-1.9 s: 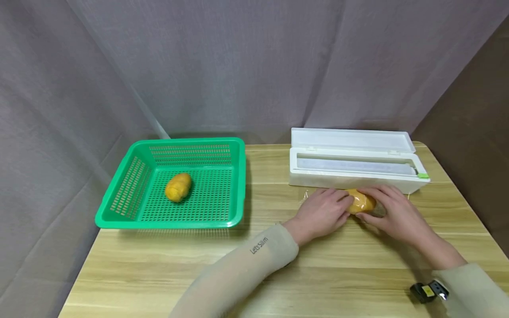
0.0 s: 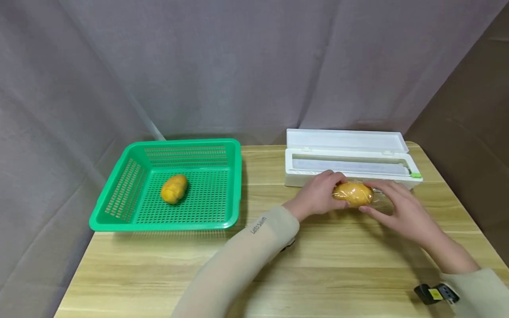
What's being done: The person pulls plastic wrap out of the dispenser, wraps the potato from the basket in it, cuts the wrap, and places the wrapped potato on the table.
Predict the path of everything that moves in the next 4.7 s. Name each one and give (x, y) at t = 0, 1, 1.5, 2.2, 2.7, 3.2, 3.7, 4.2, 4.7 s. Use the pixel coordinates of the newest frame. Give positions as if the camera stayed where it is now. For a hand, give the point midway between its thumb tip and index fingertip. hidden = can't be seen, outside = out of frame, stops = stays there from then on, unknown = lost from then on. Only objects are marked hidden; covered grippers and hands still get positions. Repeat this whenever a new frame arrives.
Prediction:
yellow potato: (353, 193) (353, 187) (353, 185) (355, 184) (355, 183) (357, 182) (358, 181) (358, 177) (356, 175)
clear plastic wrap sheet: (355, 192) (355, 187) (356, 184) (357, 183) (356, 183) (358, 182) (359, 180) (359, 176) (356, 174)
left hand: (355, 194) (356, 182) (353, 180) (347, 174) (355, 184) (356, 185) (356, 182) (357, 179) (358, 177)
right hand: (371, 195) (364, 189) (363, 187) (363, 185) (363, 183) (365, 181) (368, 178) stops

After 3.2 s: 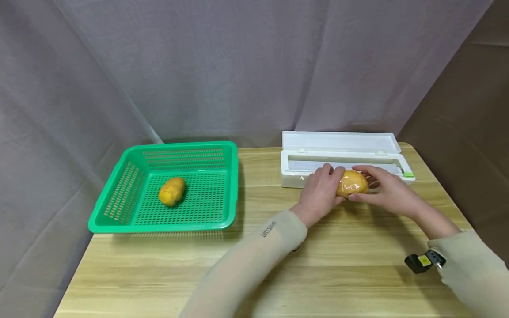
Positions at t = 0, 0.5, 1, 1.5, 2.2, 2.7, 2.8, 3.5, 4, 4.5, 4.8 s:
yellow potato: (351, 183) (352, 181) (352, 178) (350, 175) (350, 172) (353, 171) (353, 171) (352, 169) (351, 169) (355, 158) (357, 148)
clear plastic wrap sheet: (352, 183) (353, 180) (353, 177) (350, 175) (350, 172) (354, 171) (355, 171) (354, 169) (353, 169) (355, 161) (357, 153)
left hand: (351, 185) (351, 182) (352, 180) (352, 178) (353, 174) (352, 171) (350, 170) (347, 170) (346, 170) (347, 158) (349, 149)
right hand: (359, 182) (362, 178) (362, 178) (363, 181) (361, 174) (363, 172) (363, 172) (362, 170) (363, 169) (366, 159) (369, 151)

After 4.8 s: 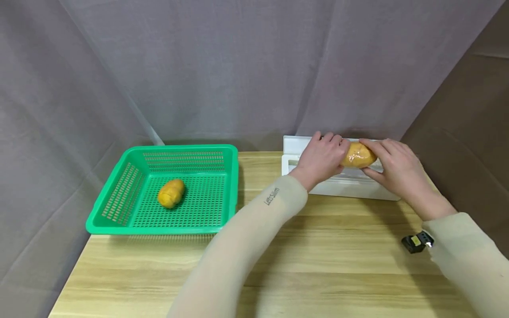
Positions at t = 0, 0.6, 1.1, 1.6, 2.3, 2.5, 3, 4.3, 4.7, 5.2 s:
yellow potato: (358, 155) (364, 141) (369, 134) (374, 147) (370, 200) (363, 212) (352, 218) (342, 216) stops
clear plastic wrap sheet: (358, 159) (361, 148) (365, 143) (368, 151) (362, 192) (358, 201) (351, 204) (345, 203) stops
left hand: (350, 155) (355, 140) (360, 133) (365, 144) (361, 195) (357, 206) (348, 214) stops
right hand: (370, 158) (376, 145) (381, 138) (389, 149) (383, 200) (377, 211) (364, 217) (356, 219) (358, 217) (361, 217)

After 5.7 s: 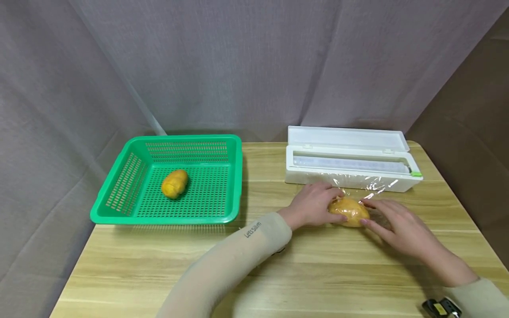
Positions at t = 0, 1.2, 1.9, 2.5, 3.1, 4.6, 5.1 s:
yellow potato: (348, 212) (358, 219) stops
clear plastic wrap sheet: (355, 200) (377, 214) stops
left hand: (352, 206) (389, 181) (410, 176) (421, 174) (428, 173) (426, 173) (421, 177)
right hand: (369, 211) (422, 171) (416, 170) (419, 172) (420, 175) (423, 177) (420, 172)

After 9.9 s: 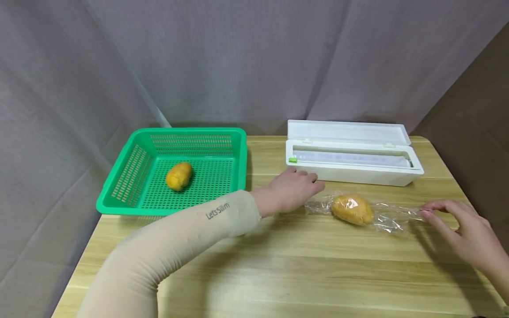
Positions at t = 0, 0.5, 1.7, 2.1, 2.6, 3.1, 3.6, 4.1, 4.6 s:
clear plastic wrap sheet: (360, 209) (362, 212) (361, 215) (361, 217) (359, 213) (364, 214) (357, 212) (351, 214) (350, 214)
left hand: (322, 189) (321, 189) (318, 196) (318, 206) (318, 205) (354, 202) (362, 207) (356, 206) (354, 206)
right hand: (430, 209) (434, 203) (435, 233) (419, 242) (411, 234) (406, 213) (379, 214) (374, 211) (371, 210)

